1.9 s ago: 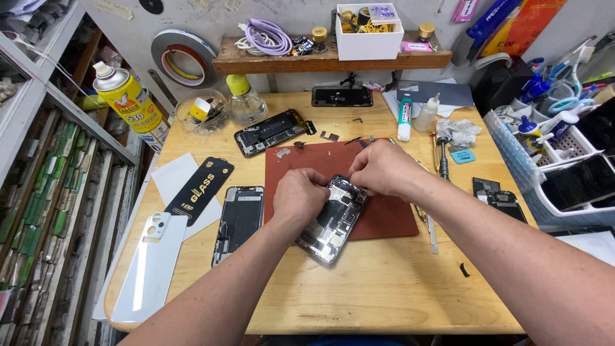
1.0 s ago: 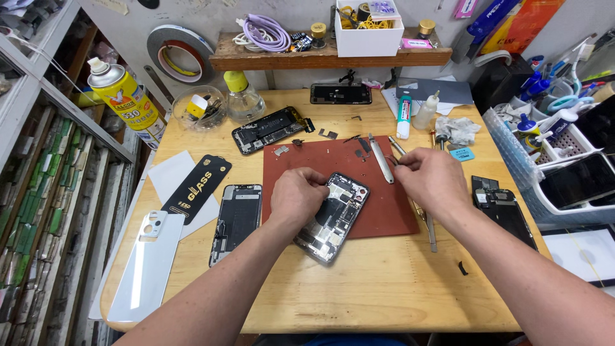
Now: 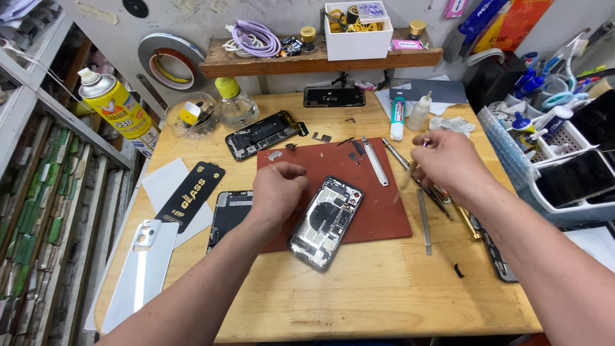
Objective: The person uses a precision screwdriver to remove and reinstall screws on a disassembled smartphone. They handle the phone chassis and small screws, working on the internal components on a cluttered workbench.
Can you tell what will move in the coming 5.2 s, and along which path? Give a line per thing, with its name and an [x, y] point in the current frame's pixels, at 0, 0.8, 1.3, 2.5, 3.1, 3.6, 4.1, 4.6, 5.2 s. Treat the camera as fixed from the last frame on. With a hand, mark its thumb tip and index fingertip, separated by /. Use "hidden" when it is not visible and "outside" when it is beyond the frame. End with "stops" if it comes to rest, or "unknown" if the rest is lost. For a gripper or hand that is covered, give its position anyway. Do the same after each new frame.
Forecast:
gold precision screwdriver: [415, 165] [346, 153] [349, 152] [321, 163] [330, 162] [322, 164] [323, 166] [336, 175] [342, 187]
left hand: [305, 178]/[304, 172] [301, 162]/[301, 158] [298, 155]/[295, 160] [282, 144]/[285, 129] [287, 136]/[289, 127] [288, 137]/[291, 126] [291, 142]/[294, 130] [302, 164]/[306, 150] [295, 147]/[310, 155]
right hand: [414, 153]/[414, 147] [373, 150]/[361, 148] [374, 152]/[369, 154] [346, 144]/[335, 141] [345, 145]/[337, 139] [341, 147]/[335, 142] [345, 152]/[337, 146] [351, 166]/[340, 161] [355, 182]/[343, 174]

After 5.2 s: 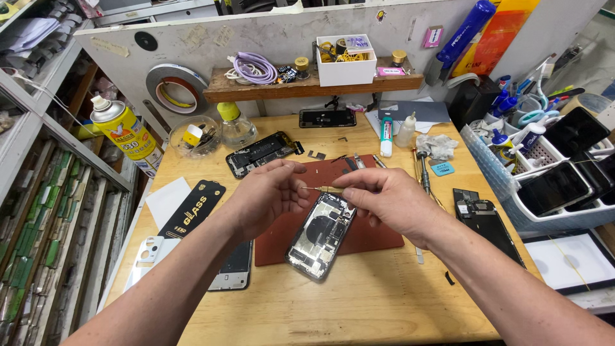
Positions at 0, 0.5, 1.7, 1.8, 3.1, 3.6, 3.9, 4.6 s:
gold precision screwdriver: [332, 190] [345, 190] [341, 207] stops
left hand: [290, 164]/[304, 171] [291, 188]/[294, 192] [314, 203]/[312, 202] stops
right hand: [345, 195]/[335, 188] [357, 197]/[348, 190] [349, 209]/[350, 209] stops

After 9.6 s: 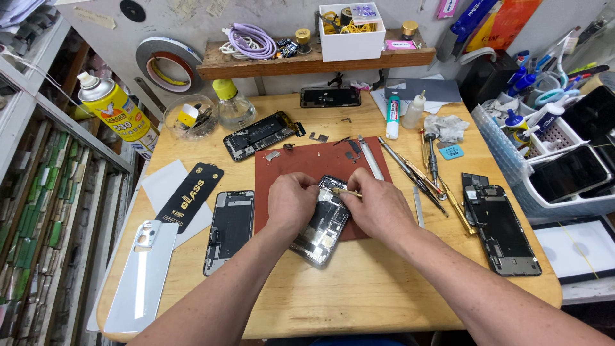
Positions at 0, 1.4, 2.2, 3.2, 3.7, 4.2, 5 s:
gold precision screwdriver: [342, 192] [338, 191] [352, 176] [361, 165] [349, 171] [322, 166] [316, 162]
left hand: [315, 187]/[314, 187] [315, 187]/[315, 186] [314, 188]/[314, 187] [247, 149]/[250, 155] [281, 168]/[285, 172] [291, 164]/[306, 166] [285, 152]/[294, 155]
right hand: [342, 195]/[354, 191] [340, 192]/[351, 194] [355, 180]/[361, 178] [359, 166]/[361, 165] [352, 171]/[355, 168] [339, 166]/[338, 169] [328, 165]/[326, 165]

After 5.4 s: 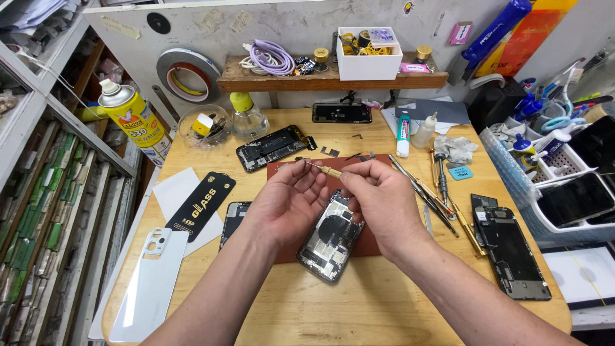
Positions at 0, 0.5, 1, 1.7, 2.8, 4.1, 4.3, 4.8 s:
gold precision screwdriver: [332, 172] [342, 173] [364, 173] [366, 202] [360, 202] [355, 193] [358, 181] [340, 179]
left hand: [301, 161]/[308, 165] [308, 161]/[317, 165] [312, 158]/[328, 167] [326, 198]/[324, 195] [327, 201]/[327, 195] [319, 184]/[319, 181] [309, 174]/[320, 179] [308, 162]/[316, 159]
right hand: [345, 176]/[342, 178] [356, 177]/[352, 180] [380, 181]/[373, 179] [367, 204]/[369, 198] [365, 206]/[365, 201] [366, 198]/[360, 199] [369, 189]/[361, 188] [352, 186]/[344, 186]

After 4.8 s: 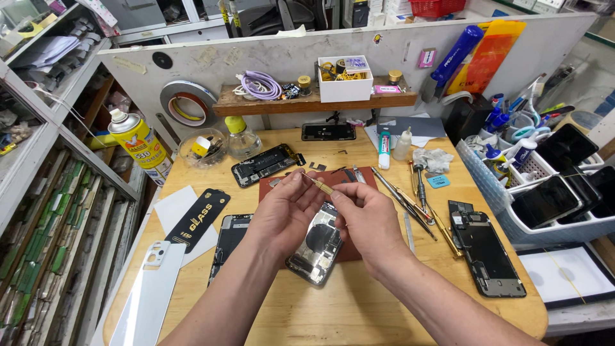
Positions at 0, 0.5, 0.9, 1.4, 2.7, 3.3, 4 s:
gold precision screwdriver: [325, 188] [315, 187] [315, 188] [315, 188] [323, 197] [354, 209] [349, 211]
left hand: [296, 175]/[304, 172] [285, 173]/[290, 172] [284, 173]/[291, 171] [286, 174]/[293, 172] [290, 180]/[300, 183] [315, 209]/[315, 205] [314, 214]/[317, 206]
right hand: [335, 194]/[329, 195] [324, 193]/[321, 194] [322, 195]/[319, 194] [323, 196]/[320, 193] [329, 203]/[326, 200] [357, 212]/[357, 205] [354, 214]/[354, 209]

